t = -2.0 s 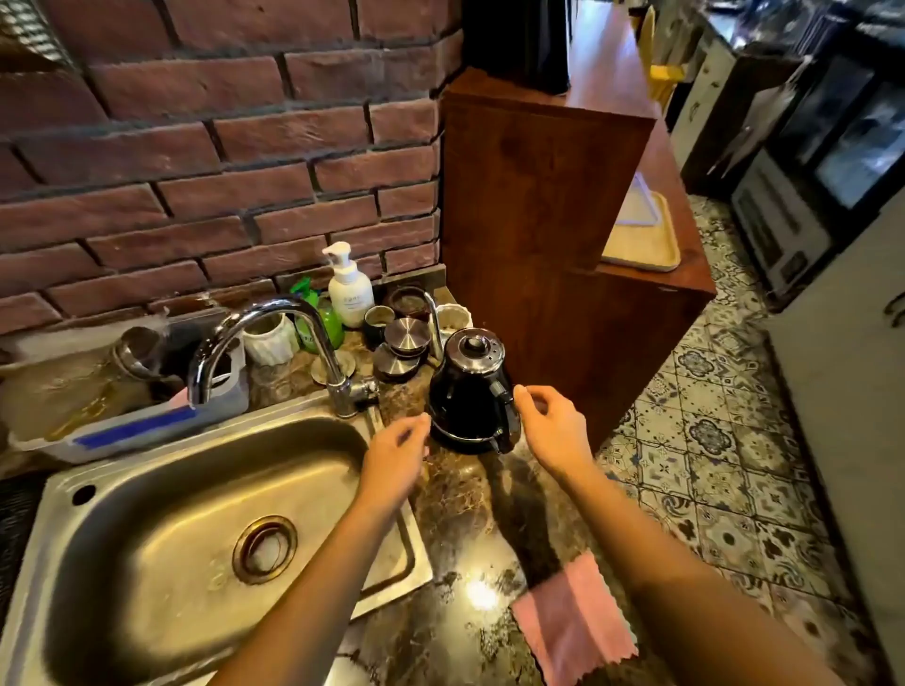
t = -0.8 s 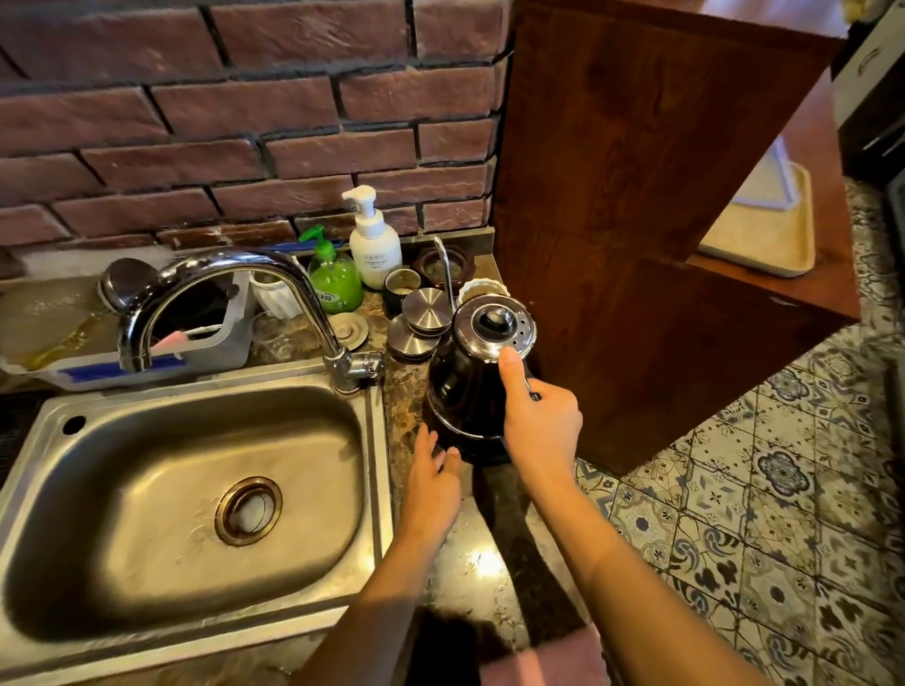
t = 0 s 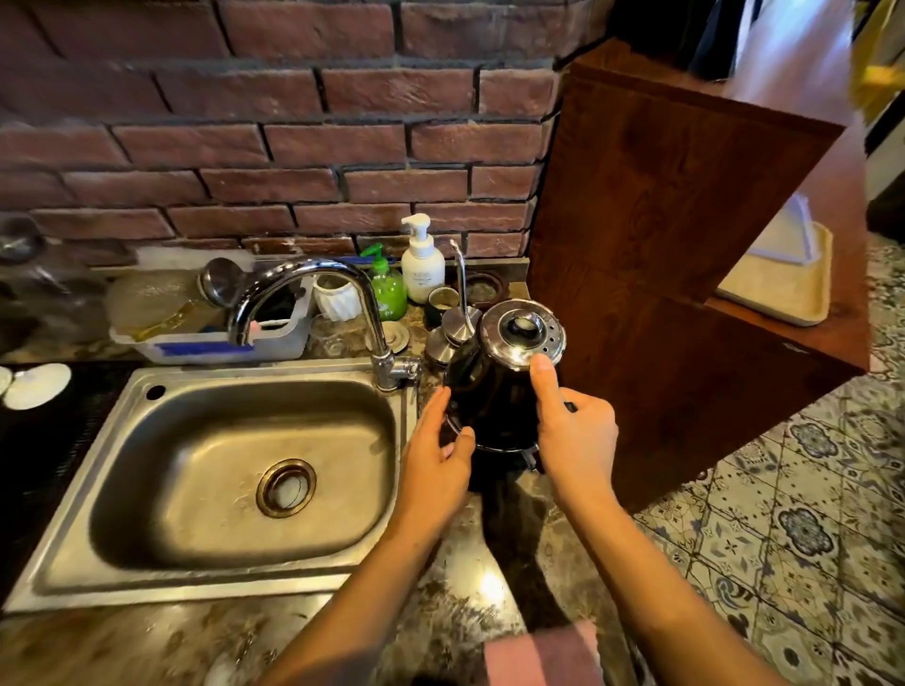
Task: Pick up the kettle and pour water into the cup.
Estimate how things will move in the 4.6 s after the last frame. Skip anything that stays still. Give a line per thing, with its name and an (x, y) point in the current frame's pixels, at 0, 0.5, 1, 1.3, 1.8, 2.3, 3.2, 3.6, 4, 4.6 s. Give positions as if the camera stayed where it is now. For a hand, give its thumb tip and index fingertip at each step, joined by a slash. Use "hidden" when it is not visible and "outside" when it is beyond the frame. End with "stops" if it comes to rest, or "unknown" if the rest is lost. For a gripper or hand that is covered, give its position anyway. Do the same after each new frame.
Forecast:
black gooseneck kettle: (503, 382) (418, 475) (55, 678) outside outside outside outside outside outside outside
left hand: (466, 429)/(445, 385) (384, 532)/(364, 466) outside/(59, 646) outside outside outside outside outside outside outside
right hand: (539, 356)/(555, 431) (442, 468)/(495, 557) outside outside outside outside outside outside outside outside

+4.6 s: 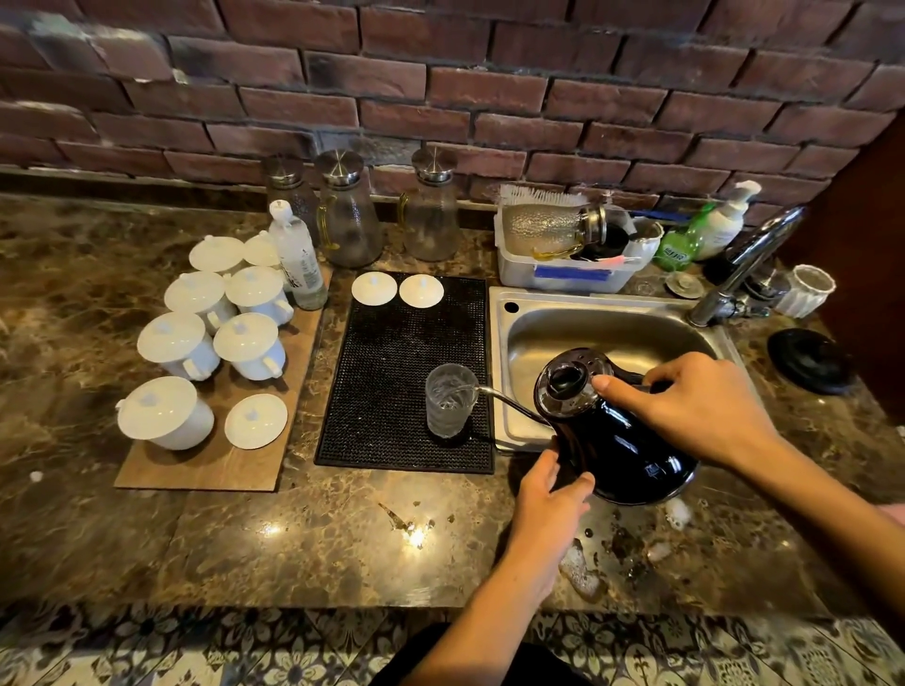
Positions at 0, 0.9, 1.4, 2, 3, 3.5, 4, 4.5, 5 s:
black gooseneck kettle: (614, 430) (617, 425) (623, 421) (635, 417) (648, 415) (652, 410) (655, 405) (651, 400) (643, 393)
left hand: (593, 472)/(559, 438) (594, 475)/(570, 439) (603, 469)/(580, 436) (610, 467)/(583, 431) (621, 471)/(599, 433) (627, 468)/(600, 430) (629, 469)/(598, 428) (623, 467)/(597, 416) (616, 463)/(584, 416)
right hand: (595, 373)/(651, 421) (595, 374)/(663, 422) (597, 370)/(661, 414) (605, 367)/(687, 406) (618, 364)/(708, 407) (623, 360)/(701, 400) (619, 356)/(700, 392) (611, 353)/(688, 384) (597, 351)/(679, 385)

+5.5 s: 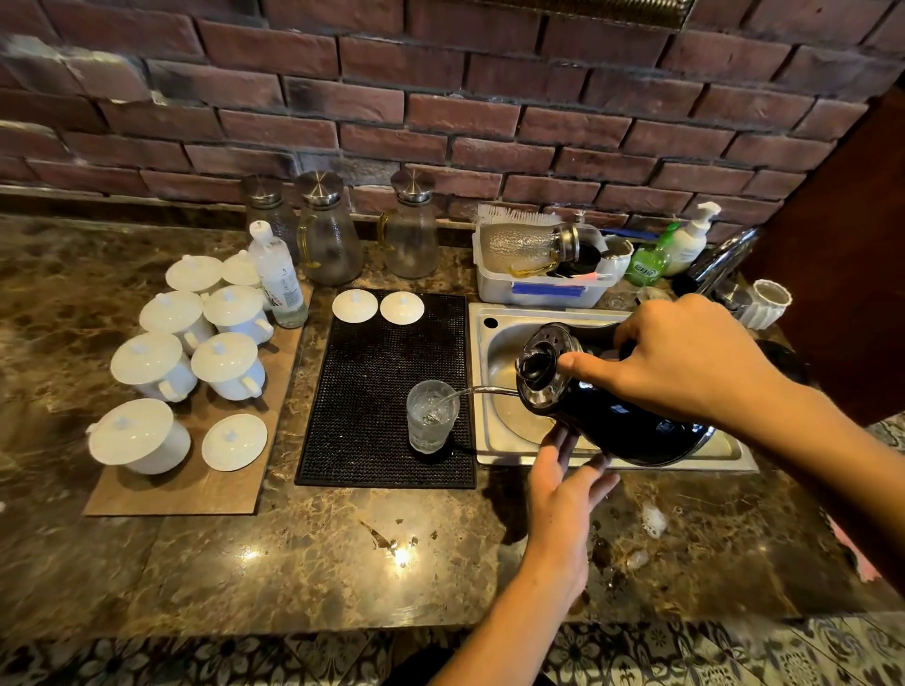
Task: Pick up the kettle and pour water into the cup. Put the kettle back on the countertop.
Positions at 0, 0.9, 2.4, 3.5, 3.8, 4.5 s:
black gooseneck kettle: (612, 397) (614, 395) (575, 467) (631, 497) (773, 531) outside
left hand: (592, 469)/(573, 422) (593, 472)/(576, 422) (541, 505)/(531, 464) (573, 509)/(577, 449) (698, 531)/(698, 476) outside
right hand: (556, 356)/(643, 380) (550, 352)/(642, 373) (574, 428)/(625, 486) (684, 495)/(691, 583) (863, 548)/(831, 632) outside

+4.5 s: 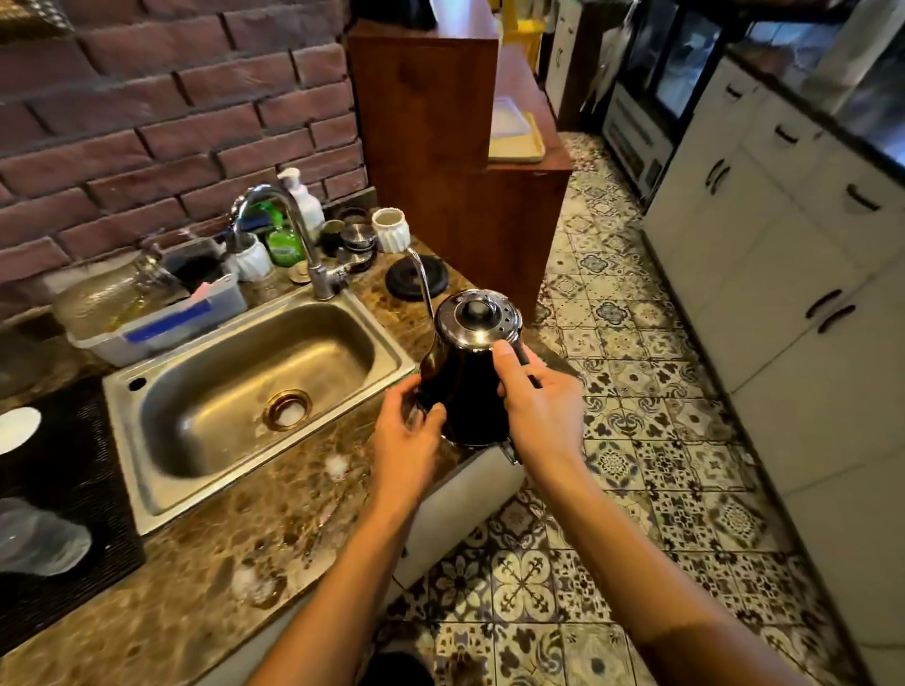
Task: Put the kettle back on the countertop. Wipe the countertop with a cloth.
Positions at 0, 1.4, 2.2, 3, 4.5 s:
black gooseneck kettle: (471, 371) (429, 230) (414, 240) (416, 244) (415, 250)
left hand: (440, 408)/(426, 377) (421, 259)/(401, 242) (415, 266)/(387, 253) (419, 270)/(388, 254) (495, 359)/(493, 360)
right hand: (501, 344)/(500, 406) (444, 203)/(452, 240) (421, 222)/(438, 244) (424, 222)/(428, 253) (523, 352)/(521, 349)

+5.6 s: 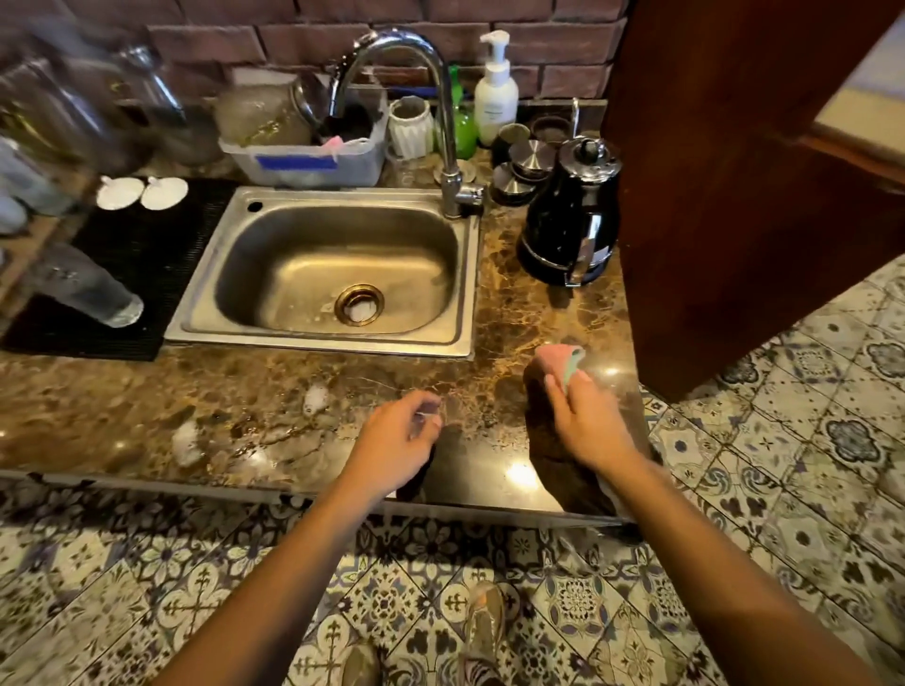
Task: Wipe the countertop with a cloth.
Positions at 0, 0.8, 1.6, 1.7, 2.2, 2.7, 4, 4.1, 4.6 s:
pink cleaning cloth: (560, 364) (444, 395) (406, 401) (386, 395) (232, 419) (353, 396) (214, 439) (162, 447) (132, 377)
left hand: (439, 417)/(445, 403) (257, 351)/(261, 321) (151, 416)/(162, 381) (153, 416)/(163, 381) (146, 415)/(156, 380) (147, 414)/(157, 380) (150, 416)/(158, 382) (148, 416)/(157, 382) (134, 409)/(138, 379)
right hand: (550, 377)/(547, 387) (442, 419)/(470, 387) (415, 406)/(446, 382) (399, 402)/(427, 374) (270, 429)/(285, 398) (383, 393)/(390, 382) (253, 437)/(269, 411) (200, 444)/(233, 420) (176, 380)/(194, 371)

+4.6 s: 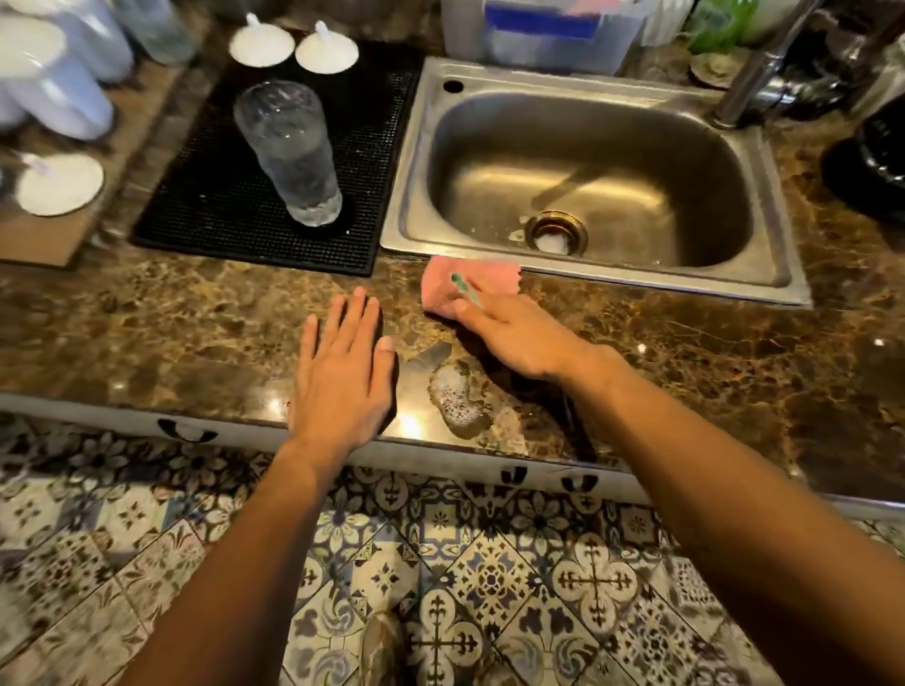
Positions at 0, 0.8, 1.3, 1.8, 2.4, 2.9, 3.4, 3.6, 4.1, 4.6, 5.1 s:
pink cleaning cloth: (468, 284) (702, 405) (672, 374) (624, 388) (610, 391) (837, 357) (503, 415) (802, 432) (508, 394) (741, 355) (524, 425)
right hand: (456, 302)/(446, 293) (765, 371)/(697, 365) (652, 392)/(629, 423) (664, 348)/(627, 374) (636, 376)/(638, 367) (816, 362)/(808, 355) (494, 462)/(478, 408) (769, 449)/(752, 422) (494, 437)/(474, 394) (700, 354)/(694, 345) (499, 460)/(481, 407)

